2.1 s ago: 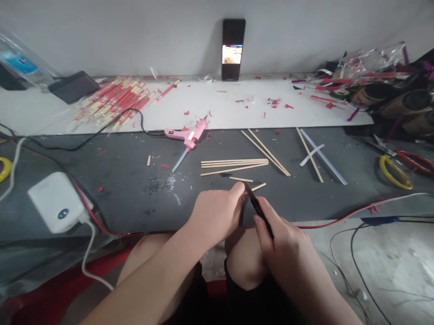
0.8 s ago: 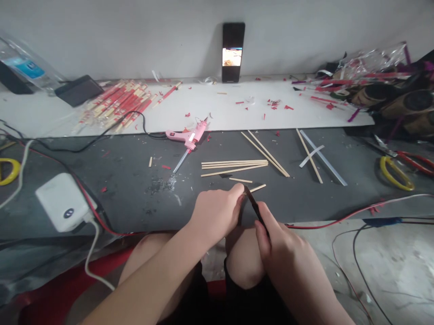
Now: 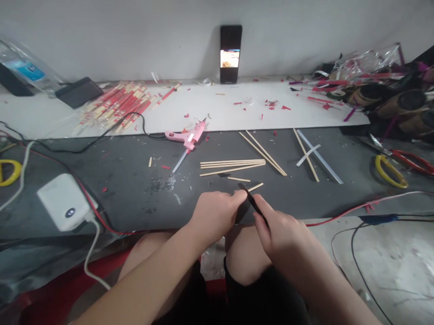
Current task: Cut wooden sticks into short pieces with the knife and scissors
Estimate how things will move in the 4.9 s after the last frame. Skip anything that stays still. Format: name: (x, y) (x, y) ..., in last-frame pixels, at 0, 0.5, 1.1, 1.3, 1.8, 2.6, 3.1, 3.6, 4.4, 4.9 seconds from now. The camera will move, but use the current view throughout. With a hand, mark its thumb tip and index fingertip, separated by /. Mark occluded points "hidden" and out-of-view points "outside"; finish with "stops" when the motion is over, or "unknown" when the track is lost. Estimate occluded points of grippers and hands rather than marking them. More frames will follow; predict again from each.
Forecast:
yellow and black utility knife: (256, 208) (261, 220) (254, 209) (253, 208) (258, 214) (276, 218) (303, 203) (327, 190) stops
short wooden stick pieces: (251, 190) (251, 190) (250, 190) (249, 191) (251, 190) (249, 189) (247, 190) (235, 196) (199, 207) (181, 268)
left hand: (233, 202)/(236, 203) (235, 201)/(235, 204) (236, 203)/(236, 203) (236, 204)/(237, 203) (236, 200)/(235, 204) (237, 196)/(233, 201) (234, 190)/(229, 205) (231, 192)/(222, 211) (191, 204)/(187, 228) (174, 267)/(147, 305)
right hand: (260, 216)/(253, 198) (267, 231)/(260, 210) (259, 218)/(254, 202) (257, 217)/(252, 200) (261, 225)/(257, 206) (278, 222)/(274, 200) (293, 171)/(289, 155) (243, 202)/(235, 196) (207, 210)/(203, 208) (189, 276)/(199, 293)

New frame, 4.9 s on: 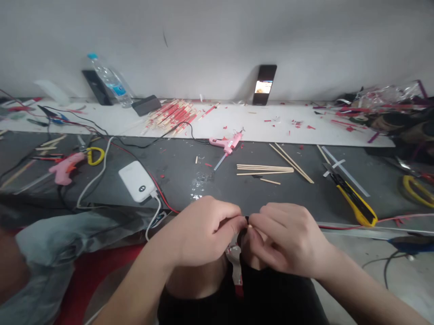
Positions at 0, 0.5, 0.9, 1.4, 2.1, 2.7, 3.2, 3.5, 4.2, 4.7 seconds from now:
short wooden stick pieces: (247, 220) (270, 188) (280, 173) (275, 171) (271, 176) (271, 178) (274, 183) (274, 183) (287, 176) (276, 170)
left hand: (242, 219)/(226, 238) (251, 161)/(250, 168) (272, 180)/(275, 185) (259, 179)/(263, 177) (260, 177)/(265, 175) (275, 185)/(269, 172) (276, 188)/(276, 172) (276, 187)/(275, 175) (288, 189)/(289, 162) (277, 179)/(278, 160)
right hand: (253, 226)/(260, 239) (302, 155)/(297, 157) (285, 175)/(280, 171) (280, 173)/(273, 170) (279, 181)/(269, 170) (275, 181)/(271, 176) (277, 180)/(273, 177) (276, 179)/(273, 179) (285, 176)/(285, 185) (286, 170)/(284, 178)

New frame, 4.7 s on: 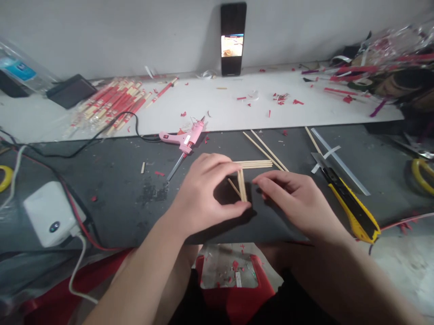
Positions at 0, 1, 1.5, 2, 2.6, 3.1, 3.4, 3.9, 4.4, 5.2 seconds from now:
short wooden stick pieces: (242, 185) (242, 202) (246, 200) (244, 201) (242, 203) (242, 202) (245, 192) (240, 188) (237, 185) (242, 197)
left hand: (244, 198)/(243, 169) (244, 217)/(245, 183) (245, 214)/(252, 182) (244, 216)/(252, 183) (248, 222)/(252, 186) (241, 216)/(254, 183) (248, 217)/(248, 178) (251, 190)/(262, 192) (242, 188)/(248, 183) (245, 202)/(256, 207)
right hand: (257, 182)/(257, 192) (246, 183)/(245, 197) (249, 181)/(248, 194) (248, 184)/(244, 194) (237, 210)/(245, 213) (234, 208)/(237, 224) (236, 204)/(240, 219) (234, 202)/(242, 219) (258, 184)/(253, 176) (251, 198)/(243, 201)

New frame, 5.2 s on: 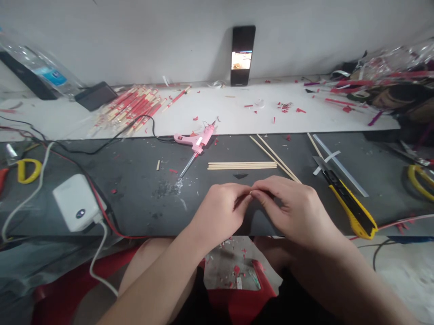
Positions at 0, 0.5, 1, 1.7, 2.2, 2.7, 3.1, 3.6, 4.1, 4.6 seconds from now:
short wooden stick pieces: (250, 190) (255, 188) (261, 181) (260, 184) (261, 185) (264, 184) (261, 185) stops
left hand: (253, 195)/(262, 200) (245, 191)/(248, 184) (246, 193)/(253, 186) (248, 190)/(252, 189) (253, 190)/(258, 195) (251, 189)/(264, 189) (254, 188)/(255, 184) (246, 188)/(249, 186) (247, 188)/(254, 181) (250, 189)/(257, 194)
right hand: (259, 191)/(251, 194) (265, 179)/(265, 184) (271, 174)/(270, 178) (271, 178)/(267, 183) (272, 186)/(270, 182) (276, 187)/(271, 187) (273, 186)/(265, 184) (273, 186)/(265, 184) (274, 186)/(267, 184) (274, 187)/(270, 188)

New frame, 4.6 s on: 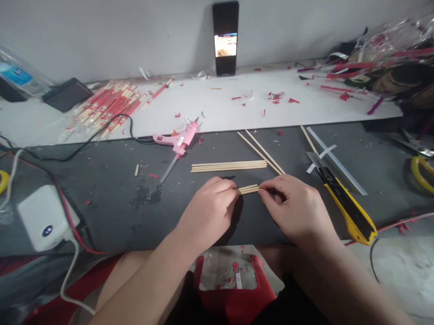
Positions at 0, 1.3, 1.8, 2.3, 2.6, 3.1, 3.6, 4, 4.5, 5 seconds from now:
short wooden stick pieces: (248, 190) (245, 191) (244, 192) (245, 192) (247, 191) (239, 193) (241, 190) (242, 185) stops
bunch of long wooden sticks: (229, 166) (229, 166) (229, 166) (229, 166) (229, 166) (231, 165) (218, 193) (214, 185) (213, 180) (208, 192)
left hand: (236, 195)/(244, 200) (237, 194)/(246, 191) (230, 197)/(243, 193) (233, 198)/(244, 197) (239, 191)/(242, 196) (229, 178)/(235, 176) (212, 200)/(218, 201) (208, 198)/(217, 188) (224, 185)/(225, 188) (200, 177)/(212, 162)
right hand: (263, 190)/(259, 192) (257, 189)/(249, 188) (256, 189)/(249, 189) (256, 192)/(250, 191) (256, 192)/(250, 190) (248, 192)/(242, 193) (250, 190)/(243, 192) (252, 186)/(246, 186) stops

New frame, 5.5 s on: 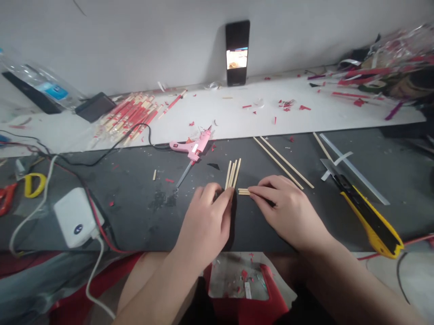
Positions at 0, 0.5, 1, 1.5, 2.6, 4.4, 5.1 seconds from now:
yellow and black utility knife: (367, 213) (367, 213) (367, 213) (367, 213) (367, 213) (310, 229) (274, 224)
short wooden stick pieces: (245, 192) (246, 191) (247, 191) (245, 188) (247, 188) (256, 189) (255, 190)
left hand: (227, 203)/(236, 190) (235, 205)/(243, 182) (243, 240)/(242, 190) (265, 267)/(251, 208) (241, 212)/(239, 180) (241, 212)/(246, 185) (242, 212)/(246, 185)
right hand: (255, 192)/(248, 192) (255, 191)/(248, 191) (256, 191)/(249, 190) (255, 187)/(249, 190) (263, 192)/(252, 192) (302, 233)/(300, 217) (275, 234)/(264, 226)

